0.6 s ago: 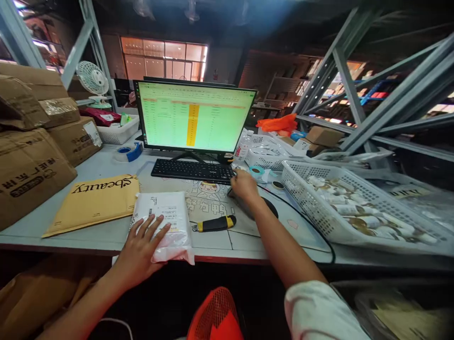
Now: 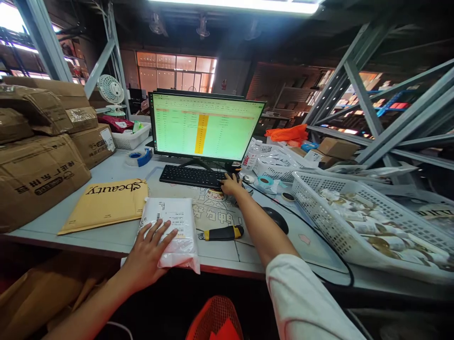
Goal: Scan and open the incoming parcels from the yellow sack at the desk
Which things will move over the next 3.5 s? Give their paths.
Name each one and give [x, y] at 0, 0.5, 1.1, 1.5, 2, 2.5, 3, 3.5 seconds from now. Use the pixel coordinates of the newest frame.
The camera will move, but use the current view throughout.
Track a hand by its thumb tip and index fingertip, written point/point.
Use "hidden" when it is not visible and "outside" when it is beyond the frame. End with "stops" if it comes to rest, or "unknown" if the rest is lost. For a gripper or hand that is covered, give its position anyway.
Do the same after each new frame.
white padded mailer: [170, 232] [167, 231] [170, 205] [170, 214] [165, 215] [171, 220] [157, 211] [170, 215]
black and yellow utility knife: [222, 233] [221, 234] [227, 191] [198, 197] [230, 217] [231, 234] stops
grey barcode scanner: [246, 206] [250, 217] stops
left hand: [168, 256]/[177, 230] [128, 255]/[145, 245] [156, 171]/[155, 176] [155, 186]/[155, 190] [152, 193]/[154, 185] [168, 208]/[162, 218] [137, 178]/[133, 185] [164, 195]/[165, 189]
right hand: [223, 185]/[220, 181] [221, 241]/[215, 226] [226, 196]/[221, 188] [198, 200]/[198, 193] [229, 219]/[231, 213] [172, 206]/[175, 223] [180, 219]/[190, 238] [185, 215]/[190, 231]

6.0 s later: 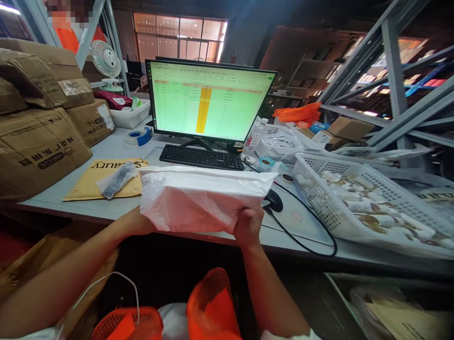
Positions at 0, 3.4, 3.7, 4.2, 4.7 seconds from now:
black computer mouse: [274, 200] [274, 200] [268, 196] [264, 193] [266, 190]
left hand: [172, 219]/[172, 206] [147, 191]/[146, 192] [145, 192]/[148, 191] [145, 189]/[148, 188] [146, 190]/[148, 188]
right hand: [249, 210]/[231, 194] [364, 225]/[366, 228] [265, 190]/[266, 182] [246, 195]/[255, 193] [252, 185]/[258, 181]

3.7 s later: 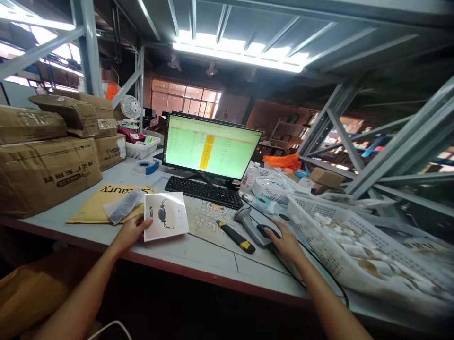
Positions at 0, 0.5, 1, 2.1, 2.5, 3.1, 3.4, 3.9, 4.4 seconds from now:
grey barcode scanner: [250, 226] [250, 226] [250, 226] [238, 225] [237, 216] [227, 211] [242, 221] [242, 222] [246, 229]
white product box with black stripe: [166, 216] [166, 212] [167, 212] [178, 232] [176, 234] [176, 233] [181, 224] stops
frosted plastic pouch with dark item: [124, 206] [124, 206] [124, 206] [124, 206] [124, 206] [124, 206] [124, 206] [136, 198] [185, 202]
left hand: [155, 216]/[154, 217] [155, 214]/[154, 214] [155, 215]/[154, 214] [155, 231]/[163, 219] [153, 231]/[162, 218] [153, 230]/[161, 215] [159, 219]/[169, 208] [139, 206]/[131, 195] [180, 213]/[179, 209]
right hand: [265, 227]/[265, 219] [247, 231]/[255, 230] [252, 221]/[257, 218] [242, 227]/[246, 221] [231, 216]/[235, 221] [228, 217]/[231, 224] [240, 225]/[245, 219] [243, 226]/[248, 218] [264, 223]/[266, 217]

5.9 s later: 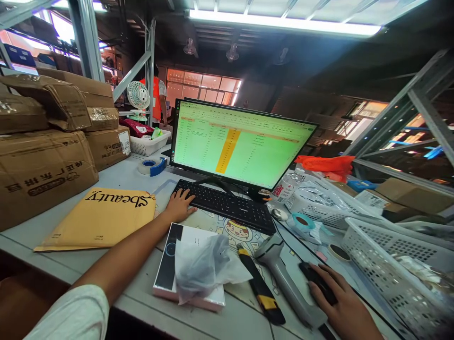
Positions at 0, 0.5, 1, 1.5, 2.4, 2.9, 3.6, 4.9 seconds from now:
right hand: [310, 281]/[307, 264] [309, 280]/[304, 264] [309, 280]/[303, 265] [308, 281]/[303, 265] [317, 282]/[310, 266] [317, 283]/[310, 266] [318, 286]/[309, 268] [312, 285]/[305, 268]

